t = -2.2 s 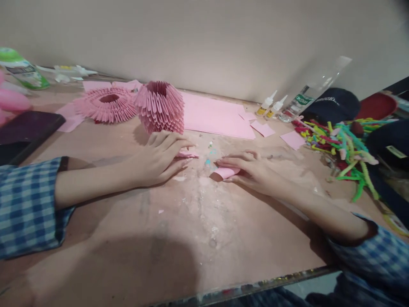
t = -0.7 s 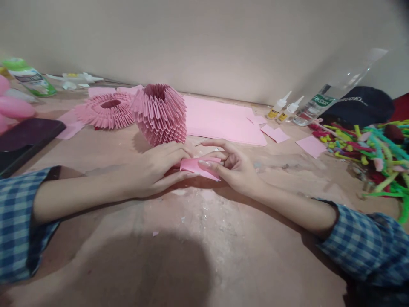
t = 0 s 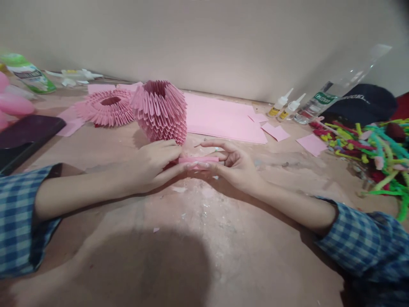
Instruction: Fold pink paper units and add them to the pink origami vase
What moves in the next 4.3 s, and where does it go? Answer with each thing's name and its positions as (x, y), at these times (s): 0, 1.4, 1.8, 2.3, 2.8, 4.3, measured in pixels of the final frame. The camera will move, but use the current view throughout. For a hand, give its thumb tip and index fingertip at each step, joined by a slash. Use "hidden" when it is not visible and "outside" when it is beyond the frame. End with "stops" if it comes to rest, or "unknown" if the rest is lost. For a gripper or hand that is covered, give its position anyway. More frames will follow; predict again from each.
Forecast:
small pink paper piece: (198, 161) (191, 167) (192, 164) (197, 165) (198, 157) (195, 150)
left hand: (191, 164)/(180, 169) (197, 174)/(203, 158) (204, 171)/(200, 154) (201, 176)/(199, 149) (206, 173)/(210, 146) (202, 157)/(189, 161)
right hand: (200, 164)/(198, 146) (199, 167)/(199, 153) (201, 161)/(199, 144) (204, 150)/(203, 144) (212, 141)/(211, 135) (200, 164)/(193, 144)

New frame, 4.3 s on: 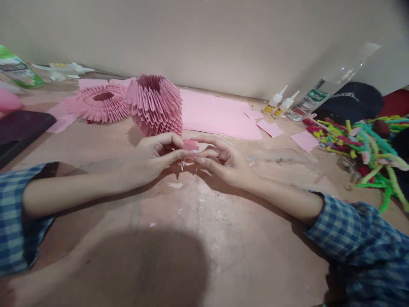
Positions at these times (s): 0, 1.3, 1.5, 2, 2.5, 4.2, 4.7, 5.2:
small pink paper piece: (190, 146) (194, 156) (194, 157) (197, 155) (198, 156) (200, 156) (201, 161) (202, 164)
left hand: (198, 153)/(185, 157) (202, 162)/(195, 149) (200, 165)/(192, 153) (199, 156)/(183, 174) (195, 160)/(196, 155) (185, 158)/(194, 156) unknown

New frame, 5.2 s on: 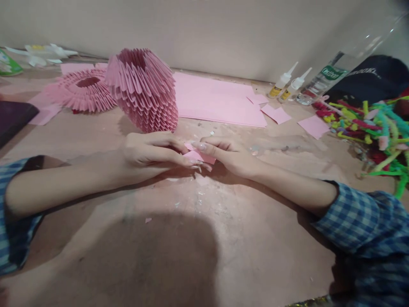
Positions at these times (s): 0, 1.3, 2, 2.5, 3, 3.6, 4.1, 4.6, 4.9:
small pink paper piece: (199, 154) (196, 170) (199, 168) (197, 169) (199, 172) (198, 173) (200, 173) (200, 158) (200, 149)
left hand: (185, 171)/(198, 171) (178, 166)/(172, 181) (181, 191)/(185, 190) unknown
right hand: (194, 142)/(203, 162) (191, 163)/(196, 171) (195, 164)/(196, 147) (201, 165)/(200, 157) (212, 175)/(204, 170) (213, 183)/(204, 173) (210, 162)/(207, 163) (215, 170)/(201, 157) (195, 161)/(198, 157)

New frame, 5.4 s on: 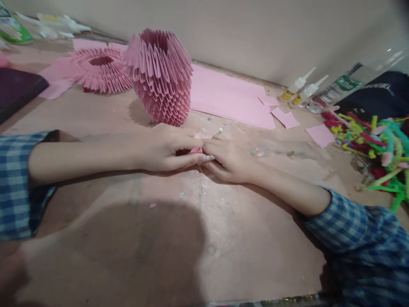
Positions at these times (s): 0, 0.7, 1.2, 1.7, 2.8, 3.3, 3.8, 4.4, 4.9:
small pink paper piece: (197, 151) (211, 143) (207, 146) (206, 148) (210, 150) (210, 143) (207, 147) (206, 149) (213, 131)
left hand: (204, 160)/(189, 163) (201, 121)/(181, 158) (215, 122)/(199, 143) (217, 133)/(199, 146) (195, 165)/(199, 156) (203, 144)/(196, 133) (208, 137)/(188, 147) (217, 135)/(202, 152) (218, 144)/(204, 152)
right hand: (197, 160)/(198, 165) (214, 137)/(218, 157) (212, 141)/(213, 159) (209, 143)/(212, 159) (205, 143)/(202, 140) (211, 142)/(208, 132) (207, 147)/(204, 140) (204, 143)/(207, 140) (213, 128)/(207, 112)

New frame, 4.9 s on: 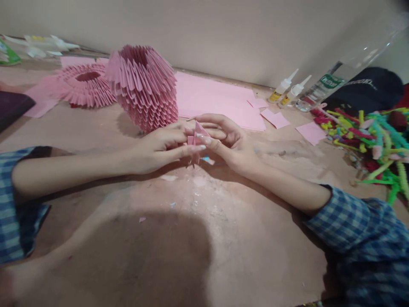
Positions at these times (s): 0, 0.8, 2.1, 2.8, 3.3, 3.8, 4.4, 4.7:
small pink paper piece: (199, 139) (198, 154) (199, 156) (201, 150) (205, 151) (203, 151) (198, 156) (195, 159)
left hand: (204, 152)/(194, 159) (202, 148)/(190, 164) (199, 147)/(184, 159) (186, 152)/(192, 152) (184, 154)/(193, 153) (185, 165)/(191, 152) (196, 148)/(190, 166) (195, 161)/(187, 174)
right hand: (197, 137)/(192, 120) (197, 148)/(189, 124) (194, 155)/(191, 132) (198, 151)/(196, 130) (208, 144)/(197, 131) (208, 146)/(195, 134) (204, 151)/(189, 137) (200, 164)/(184, 144)

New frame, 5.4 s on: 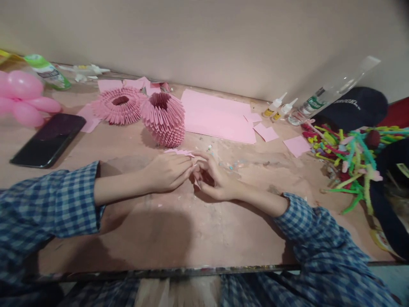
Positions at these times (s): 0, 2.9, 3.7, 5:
left hand: (190, 168)/(192, 169) (192, 175)/(191, 174) (193, 183)/(189, 181) (193, 182)/(190, 180)
right hand: (196, 183)/(189, 156) (197, 174)/(197, 177) (197, 179)/(192, 174) (196, 174)/(194, 173)

